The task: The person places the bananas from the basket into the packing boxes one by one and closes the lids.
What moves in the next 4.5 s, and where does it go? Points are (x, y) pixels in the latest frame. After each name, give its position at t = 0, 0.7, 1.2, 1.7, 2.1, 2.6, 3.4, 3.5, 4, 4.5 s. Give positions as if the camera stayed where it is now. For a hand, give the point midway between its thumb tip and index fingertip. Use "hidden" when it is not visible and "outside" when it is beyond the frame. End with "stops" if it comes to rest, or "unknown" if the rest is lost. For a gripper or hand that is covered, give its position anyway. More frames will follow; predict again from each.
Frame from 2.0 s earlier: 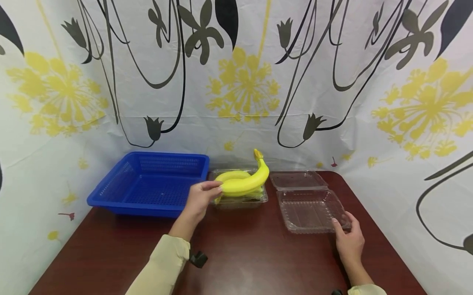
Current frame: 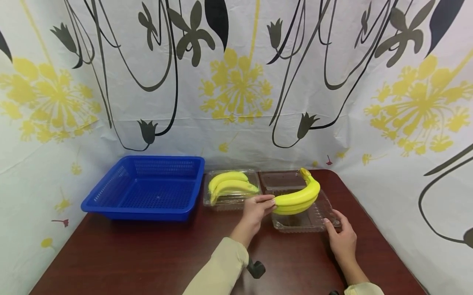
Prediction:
bunch of yellow bananas: (299, 200) (302, 213) (302, 215) (303, 215) (301, 215) (299, 214) (297, 218) stops
left hand: (279, 199) (284, 207) (289, 209) (294, 209) (291, 205) (281, 208) (277, 214) stops
right hand: (334, 215) (333, 215) (333, 215) (333, 216) (333, 215) (332, 215) (338, 212) (339, 206) (335, 181) (327, 180)

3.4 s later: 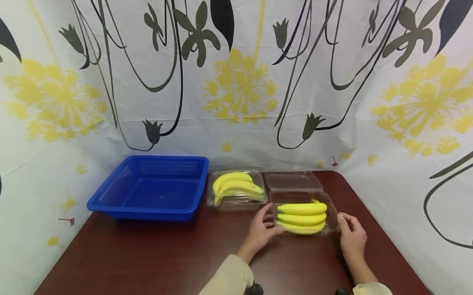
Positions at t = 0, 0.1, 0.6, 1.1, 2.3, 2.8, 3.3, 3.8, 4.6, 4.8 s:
right hand: (344, 214) (344, 208) (340, 182) (333, 182) (340, 183) (343, 183) (349, 184) (349, 188) (336, 197) (337, 198)

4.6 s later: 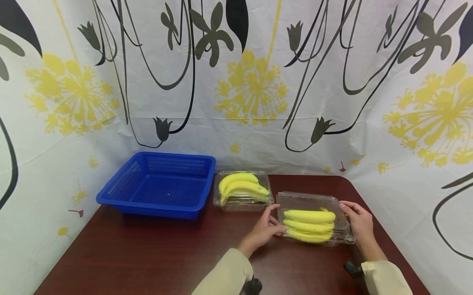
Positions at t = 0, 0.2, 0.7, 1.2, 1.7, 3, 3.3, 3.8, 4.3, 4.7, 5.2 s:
bunch of yellow bananas: (310, 225) (310, 225) (310, 225) (310, 225) (310, 223) (309, 216) (308, 215) (308, 215) (308, 215) (307, 213) (306, 206)
clear plastic clamshell box: (313, 218) (313, 218) (313, 218) (314, 218) (313, 216) (311, 210) (310, 209) (309, 209) (310, 209) (310, 207) (308, 201)
right hand: (344, 203) (345, 203) (344, 203) (345, 204) (344, 202) (353, 212) (350, 214) (348, 218) (349, 220) (349, 218) (345, 211)

